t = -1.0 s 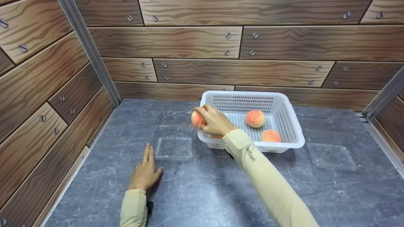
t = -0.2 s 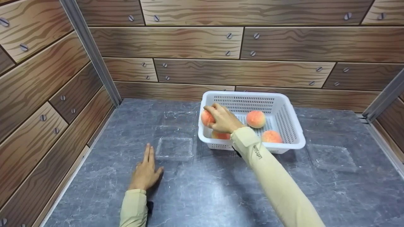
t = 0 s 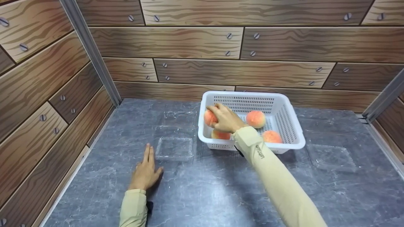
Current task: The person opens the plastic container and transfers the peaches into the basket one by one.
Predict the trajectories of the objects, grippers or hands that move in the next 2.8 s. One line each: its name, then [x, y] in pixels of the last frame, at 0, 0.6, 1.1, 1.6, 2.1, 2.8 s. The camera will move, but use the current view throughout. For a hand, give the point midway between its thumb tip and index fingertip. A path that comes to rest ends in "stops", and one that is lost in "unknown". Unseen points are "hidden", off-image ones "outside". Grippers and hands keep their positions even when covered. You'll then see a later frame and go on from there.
orange-pink peach: [211, 117] [220, 118] [224, 118] [227, 119] [233, 122] [238, 131]
right hand: [215, 119] [223, 119] [227, 121] [230, 120] [235, 122] [242, 130]

